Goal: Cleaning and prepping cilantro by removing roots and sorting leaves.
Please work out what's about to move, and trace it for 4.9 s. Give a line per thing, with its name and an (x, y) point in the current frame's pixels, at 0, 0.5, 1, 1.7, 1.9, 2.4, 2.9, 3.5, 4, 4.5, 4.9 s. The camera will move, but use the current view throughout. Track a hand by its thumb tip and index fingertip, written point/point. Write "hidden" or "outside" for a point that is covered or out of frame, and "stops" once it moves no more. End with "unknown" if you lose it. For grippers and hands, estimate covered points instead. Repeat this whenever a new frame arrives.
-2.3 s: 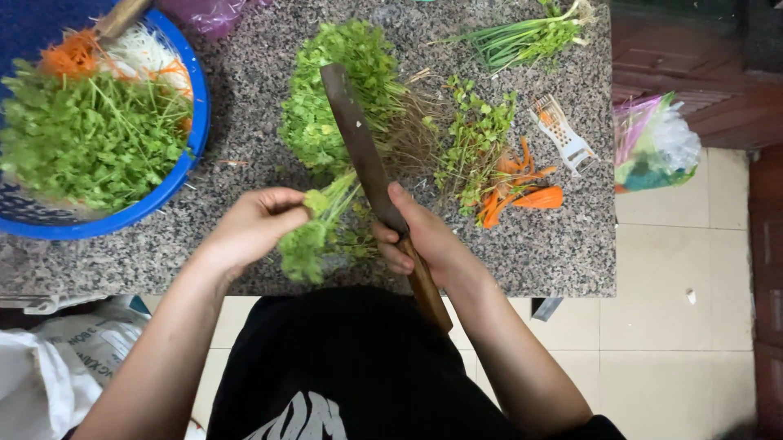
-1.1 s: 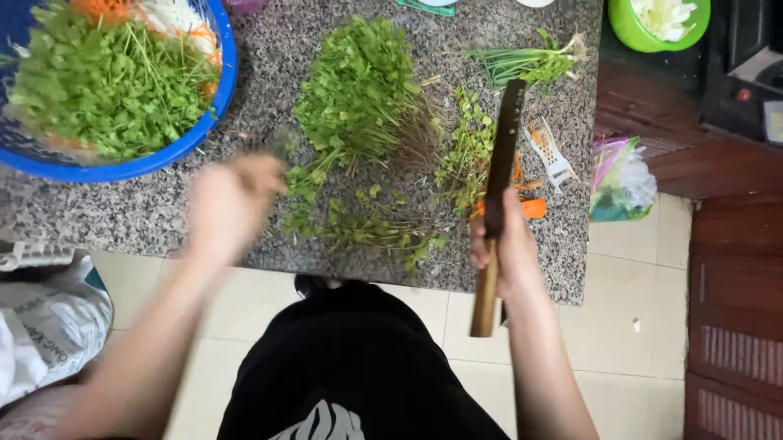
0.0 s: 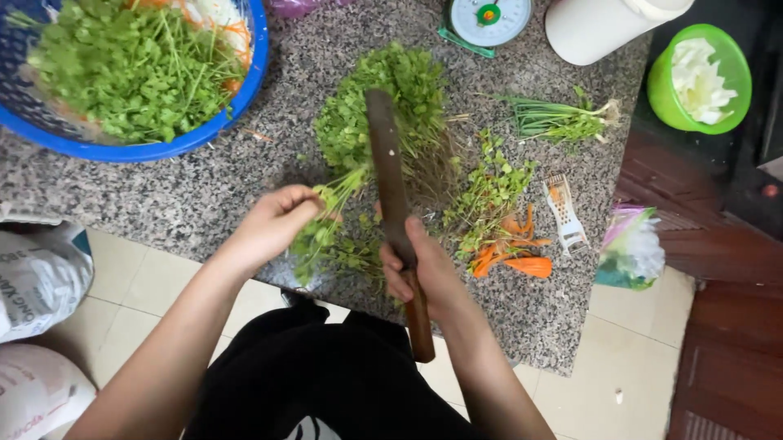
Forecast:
large knife with wooden handle: (398, 226) (374, 209) (361, 209) (385, 202) (473, 204) (475, 226) (429, 235) (440, 221) (506, 237) (505, 251) (496, 250)
cilantro sprig with a yellowed leaf: (328, 216) (293, 234) (296, 242) (315, 241) (302, 246) hidden hidden hidden hidden hidden hidden
thin cilantro sprig: hidden hidden hidden hidden hidden hidden (332, 194) (382, 222) (349, 174) hidden hidden
left hand: (319, 205)/(329, 210) (281, 194)/(308, 217) (299, 224)/(321, 213) (357, 252)/(364, 244) (308, 220)/(319, 213) (287, 169)/(288, 183) (332, 208)/(325, 206) (375, 229)/(378, 240) (343, 205)/(354, 199) (354, 167)/(353, 181) (370, 165)/(376, 159)
right hand: (416, 218)/(388, 240) (401, 200)/(384, 255) (386, 201)/(336, 202) (390, 193)/(380, 207) (483, 187)/(463, 213) (493, 200)/(466, 213) (448, 219)/(408, 218) (460, 214)/(441, 253) (532, 214)/(504, 231) (528, 225)/(501, 242) (518, 229)/(473, 228)

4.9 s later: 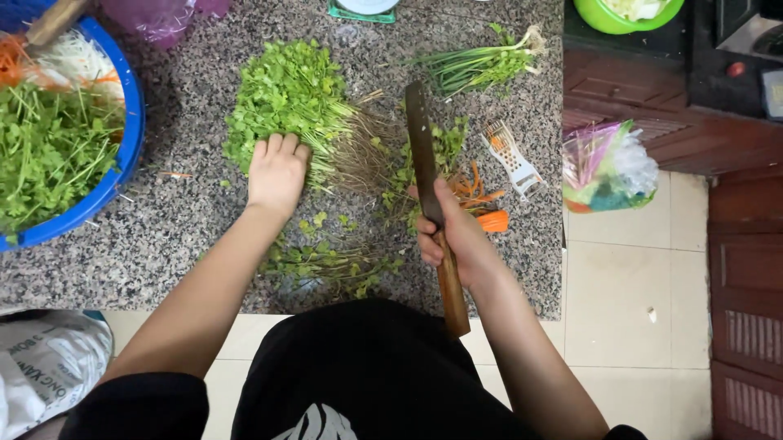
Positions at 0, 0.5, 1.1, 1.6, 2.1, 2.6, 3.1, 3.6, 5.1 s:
large knife with wooden handle: (432, 208) (383, 198) (368, 193) (386, 188) (474, 195) (438, 204) (467, 213) (475, 218) (445, 213)
cilantro sprig: hidden (293, 190) (310, 241) (344, 225) (381, 233) (342, 221) (298, 210) hidden hidden
left hand: (298, 164)/(303, 155) (296, 183)/(307, 178) (305, 228)/(330, 232) (339, 243)/(338, 251) (368, 256)/(369, 271) (338, 233)/(359, 231) (296, 221)/(314, 216) (79, 165)/(22, 123) (312, 180)/(307, 175)
right hand: (443, 181)/(407, 194) (404, 196)/(362, 188) (396, 189)/(345, 187) (391, 198)/(382, 177) (486, 169)/(467, 205) (472, 204)/(425, 217) (484, 185)/(460, 233) (485, 189)/(471, 219) (462, 192)/(419, 196)

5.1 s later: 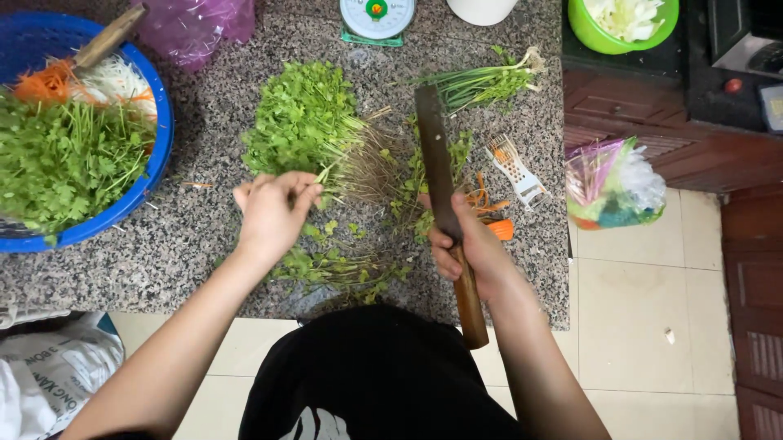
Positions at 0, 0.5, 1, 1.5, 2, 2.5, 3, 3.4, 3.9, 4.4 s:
large knife with wooden handle: (447, 216) (365, 213) (368, 209) (391, 199) (391, 202) (392, 196) (379, 202) (425, 215) (456, 215) (462, 213)
cilantro sprig: (312, 183) (316, 250) (321, 259) (324, 241) (334, 241) (337, 234) (341, 228) (369, 235) (276, 233) hidden
left hand: (320, 188)/(315, 184) (328, 212)/(339, 213) (330, 215)/(355, 233) (317, 217)/(333, 218) (336, 231)/(342, 213) (342, 239)/(365, 238) (344, 236)/(344, 254) (370, 245)/(368, 263) (266, 250)/(260, 232) (77, 164)/(8, 111)
right hand: (461, 195)/(421, 201) (389, 214)/(363, 229) (391, 200)/(392, 255) (414, 187)/(415, 246) (417, 187)/(413, 244) (422, 194)/(393, 232) (395, 198)/(359, 195) (416, 178)/(406, 194) (467, 184)/(454, 210) (472, 181)/(436, 200)

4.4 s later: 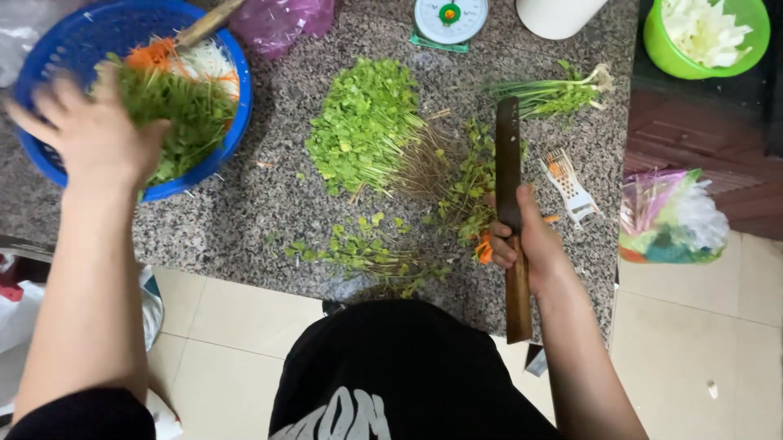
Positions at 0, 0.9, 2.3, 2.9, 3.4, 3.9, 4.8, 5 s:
large knife with wooden handle: (510, 218) (493, 219) (421, 206) (456, 213) (408, 205) (402, 206) stops
leafy cilantro sprig: hidden hidden (363, 218) (324, 210) (361, 235) (360, 237) (368, 241) (376, 240)
left hand: (161, 121)/(112, 65) (352, 174)/(356, 166) (377, 204)/(380, 200) (332, 192)/(349, 183) (365, 210)/(386, 207) (368, 205)/(382, 216) (371, 202)/(386, 212) (369, 200)/(377, 203)
right hand: (527, 187)/(484, 202) (509, 191)/(467, 202) (442, 198)/(426, 230) (464, 185)/(457, 215) (429, 202)/(425, 253) (426, 203)/(425, 254) (418, 206)/(395, 234) (412, 210)/(395, 224)

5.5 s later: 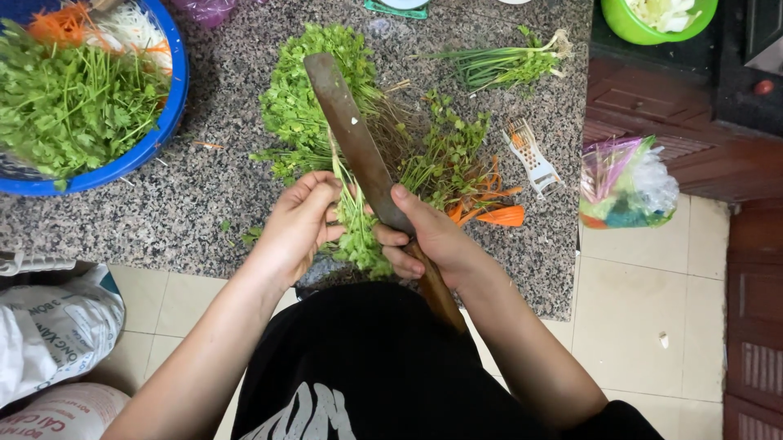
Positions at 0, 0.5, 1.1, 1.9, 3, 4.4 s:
large knife with wooden handle: (379, 196) (387, 186) (389, 182) (410, 194) (424, 185) (450, 202)
leafy cilantro sprig: (352, 220) (355, 225) (336, 229) (370, 210) (353, 219) hidden
left hand: (336, 186)/(343, 186) (352, 192)/(362, 192) (355, 210)/(369, 190) (393, 209)/(363, 174) (340, 219)/(365, 173) (308, 184)/(314, 174)
right hand: (401, 185)/(373, 218) (408, 177)/(374, 211) (418, 188)/(418, 239) (417, 193)/(398, 195) (453, 179)/(386, 184) (473, 179)/(415, 190)

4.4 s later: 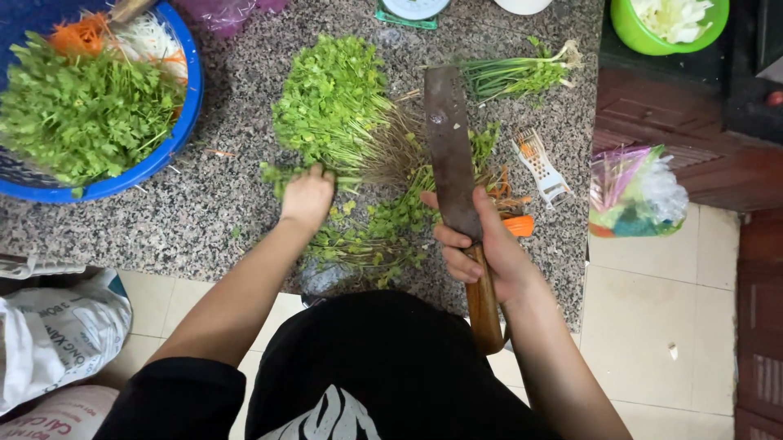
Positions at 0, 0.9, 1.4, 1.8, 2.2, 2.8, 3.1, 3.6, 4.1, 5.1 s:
large knife with wooden handle: (459, 210) (409, 199) (390, 199) (407, 198) (410, 196) (416, 199) (421, 195) (419, 197) (423, 187) (395, 189)
small bunch of cilantro: (303, 178) (345, 209) (347, 208) (347, 200) (351, 213) (350, 210) (340, 206) (329, 197) (348, 207) (351, 217)
left hand: (316, 190)/(322, 181) (339, 204)/(356, 199) (351, 193)/(361, 196) (342, 191)/(353, 184) (356, 196)/(372, 199) (346, 192)/(367, 199) (335, 185)/(360, 189) (350, 175)/(361, 172) (374, 199)/(376, 197) (371, 211)/(373, 207)
right hand: (482, 188)/(423, 198) (436, 189)/(381, 192) (412, 190)/(414, 246) (434, 187)/(428, 241) (431, 183)/(420, 234) (442, 177)/(381, 199) (436, 166)/(411, 202) (439, 172)/(419, 215) (423, 185)/(407, 182) (412, 190)/(410, 232)

